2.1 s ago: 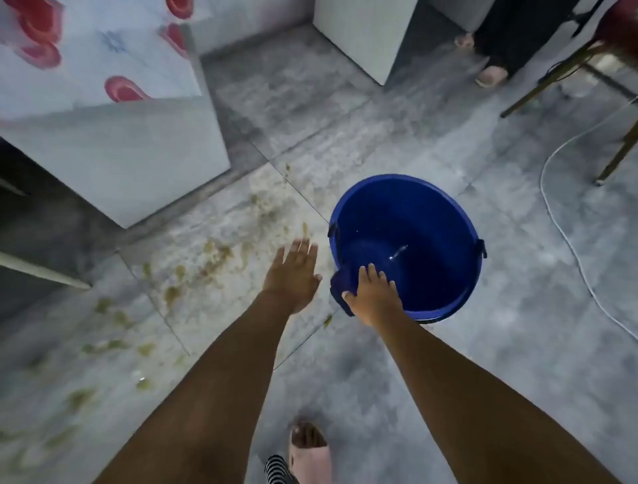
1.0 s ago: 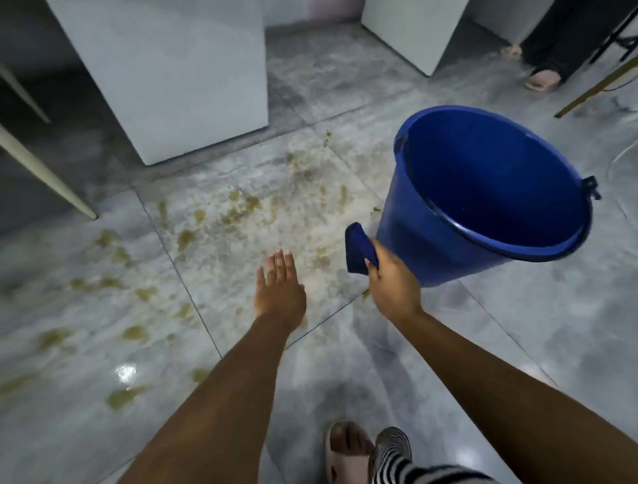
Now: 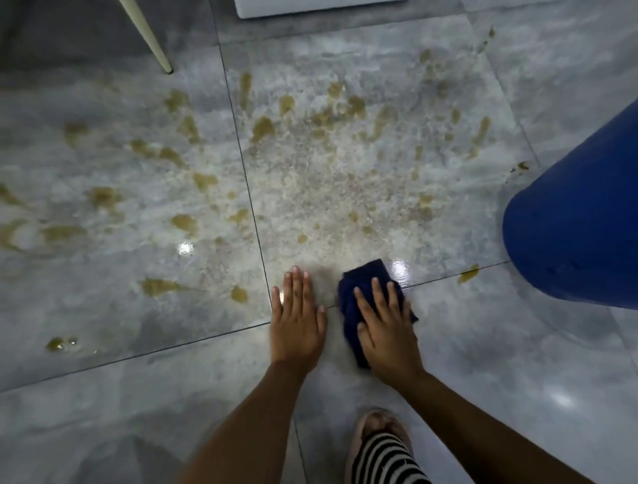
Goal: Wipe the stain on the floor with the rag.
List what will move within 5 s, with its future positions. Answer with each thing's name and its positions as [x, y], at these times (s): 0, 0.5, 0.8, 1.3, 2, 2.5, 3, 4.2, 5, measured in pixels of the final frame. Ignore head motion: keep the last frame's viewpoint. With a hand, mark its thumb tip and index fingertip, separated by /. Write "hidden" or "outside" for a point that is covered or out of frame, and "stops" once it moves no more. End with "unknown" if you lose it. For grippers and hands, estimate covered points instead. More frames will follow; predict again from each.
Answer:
dark blue rag: [372, 306] [332, 301] [364, 248] [356, 245] [390, 218] [386, 236] [400, 203] [449, 182] [393, 149]
left hand: [318, 306]/[303, 278] [294, 312]/[279, 282] [298, 314]/[281, 283] [306, 278]/[290, 249] [322, 244]/[307, 215] [317, 250]/[303, 221] [358, 217]/[340, 191] [360, 220]/[341, 193] [322, 190]/[302, 163]
right hand: [362, 323]/[360, 291] [323, 317]/[317, 288] [350, 258]/[351, 233] [341, 254]/[347, 229] [374, 226]/[384, 205] [368, 245]/[376, 223] [383, 209]/[389, 189] [432, 173]/[458, 169] [375, 155]/[386, 136]

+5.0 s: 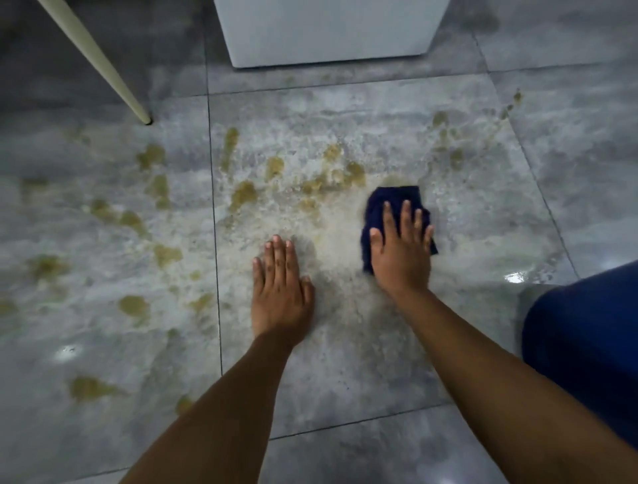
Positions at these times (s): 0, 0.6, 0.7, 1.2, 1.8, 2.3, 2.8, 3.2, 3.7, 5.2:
dark blue rag: [397, 226] [376, 223] [350, 245] [415, 232] [426, 172] [427, 144] [465, 96] [507, 125] [532, 191] [461, 275]
left hand: [304, 274]/[285, 239] [295, 282]/[278, 248] [290, 280]/[272, 249] [286, 285]/[268, 256] [375, 198]/[354, 170] [376, 203]/[351, 174] [376, 196]/[351, 166] [368, 201]/[344, 172] [386, 218]/[362, 186] [324, 261]/[304, 229]
right hand: [375, 231]/[390, 208] [357, 229]/[367, 204] [332, 252]/[341, 226] [396, 233]/[412, 211] [407, 171]/[419, 150] [411, 141]/[418, 131] [450, 101]/[465, 95] [492, 127]/[515, 128] [503, 190]/[535, 188] [437, 268]/[470, 263]

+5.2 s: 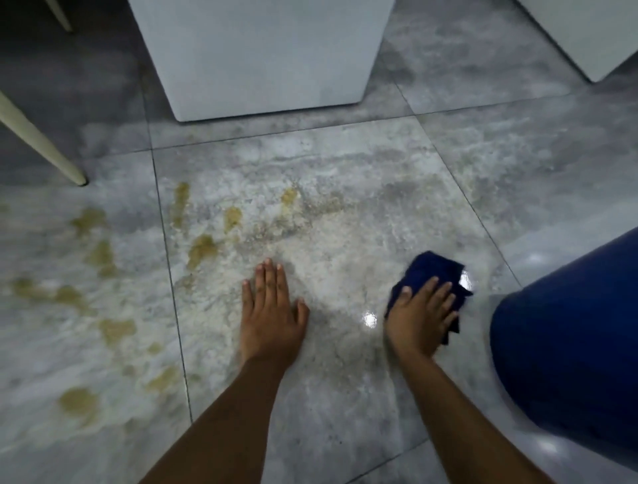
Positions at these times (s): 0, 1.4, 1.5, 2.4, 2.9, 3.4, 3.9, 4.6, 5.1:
dark blue rag: [430, 291] [417, 226] [432, 281] [403, 290] [413, 288] [417, 306] [366, 286] [284, 282] [233, 262]
left hand: [299, 300]/[272, 271] [289, 284]/[258, 253] [290, 291]/[259, 258] [291, 293]/[259, 259] [295, 283]/[263, 249] [298, 295]/[269, 260] [280, 298]/[255, 264] [207, 315]/[175, 287] [215, 299]/[167, 293]
right hand: [407, 288]/[436, 278] [400, 232]/[413, 215] [416, 286]/[432, 271] [385, 300]/[400, 280] [393, 299]/[409, 280] [399, 319]/[416, 297] [348, 305]/[359, 281] [268, 301]/[270, 270] [239, 281]/[216, 264]

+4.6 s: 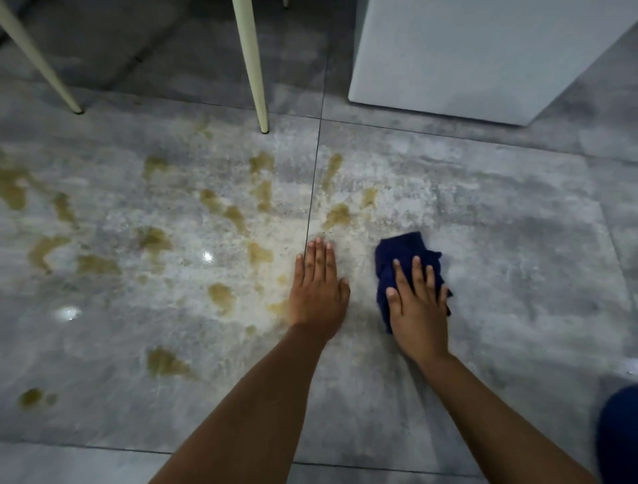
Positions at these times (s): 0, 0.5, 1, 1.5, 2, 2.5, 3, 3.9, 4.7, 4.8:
dark blue rag: [410, 277] [372, 243] [366, 217] [437, 192] [442, 259] [368, 344] [292, 429] [216, 380] [256, 265] [287, 279]
left hand: [342, 276]/[322, 244] [347, 267]/[311, 247] [349, 275]/[315, 254] [358, 243]/[329, 214] [352, 217]/[324, 189] [279, 341]/[250, 307] [174, 455]/[132, 430] [137, 445]/[93, 418] [175, 354]/[144, 322] [190, 342]/[170, 313]
right hand: [392, 288]/[398, 262] [373, 261]/[356, 240] [362, 229]/[349, 211] [422, 196]/[429, 180] [423, 265]/[437, 247] [349, 368]/[356, 332] [280, 470]/[277, 421] [201, 416]/[197, 374] [236, 276]/[245, 249] [271, 293]/[280, 264]

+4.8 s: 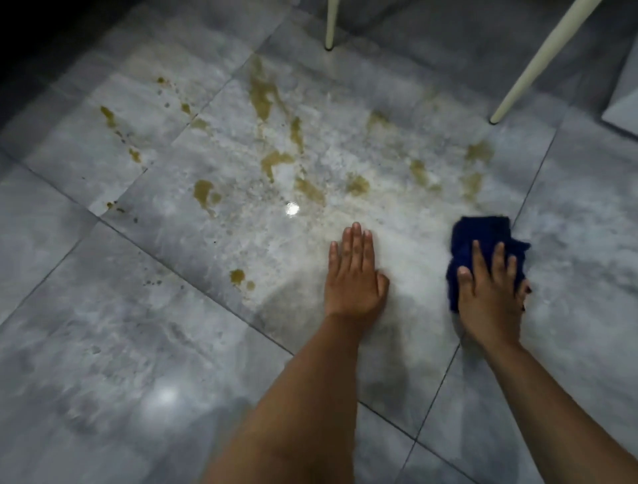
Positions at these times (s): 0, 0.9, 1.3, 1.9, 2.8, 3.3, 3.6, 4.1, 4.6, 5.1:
dark blue rag: [485, 262] [473, 208] [457, 204] [463, 164] [556, 168] [582, 194] [549, 193] [518, 195] [511, 174] [514, 196]
left hand: [377, 276]/[361, 241] [411, 252]/[392, 217] [397, 256]/[384, 217] [407, 244]/[383, 205] [455, 225]/[426, 187] [449, 226]/[420, 188] [446, 233]/[417, 196] [446, 240]/[418, 202] [452, 224]/[423, 187] [453, 237]/[423, 202]
right hand: [465, 268]/[479, 245] [451, 213]/[464, 188] [441, 220]/[438, 197] [447, 180]/[444, 157] [533, 175]/[547, 152] [557, 217]/[569, 187] [529, 213]/[534, 178] [496, 212]/[500, 179] [487, 192]/[495, 158] [488, 205]/[509, 174]

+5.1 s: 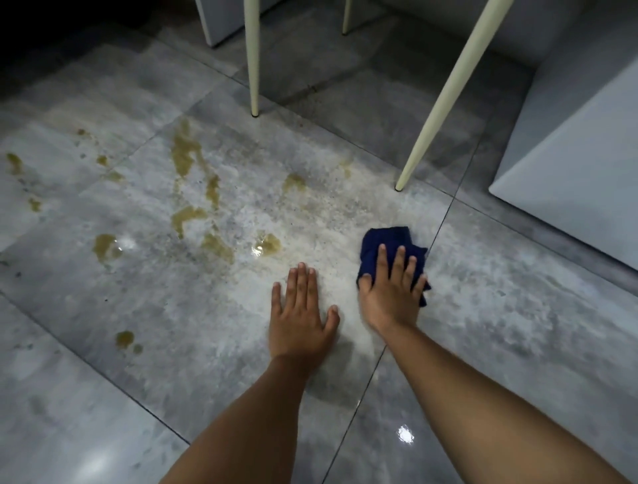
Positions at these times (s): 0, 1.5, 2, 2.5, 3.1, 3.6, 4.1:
dark blue rag: [392, 266] [210, 356] [137, 350] [140, 347] [48, 343] [44, 315] [3, 273]
left hand: [333, 307]/[309, 269] [39, 339]/outside [24, 346]/outside [21, 351]/outside outside outside outside
right hand: [370, 274]/[388, 245] [175, 388]/[198, 343] [107, 383]/[127, 337] [107, 378]/[131, 332] [17, 381]/[23, 341] [18, 348]/[22, 311] outside

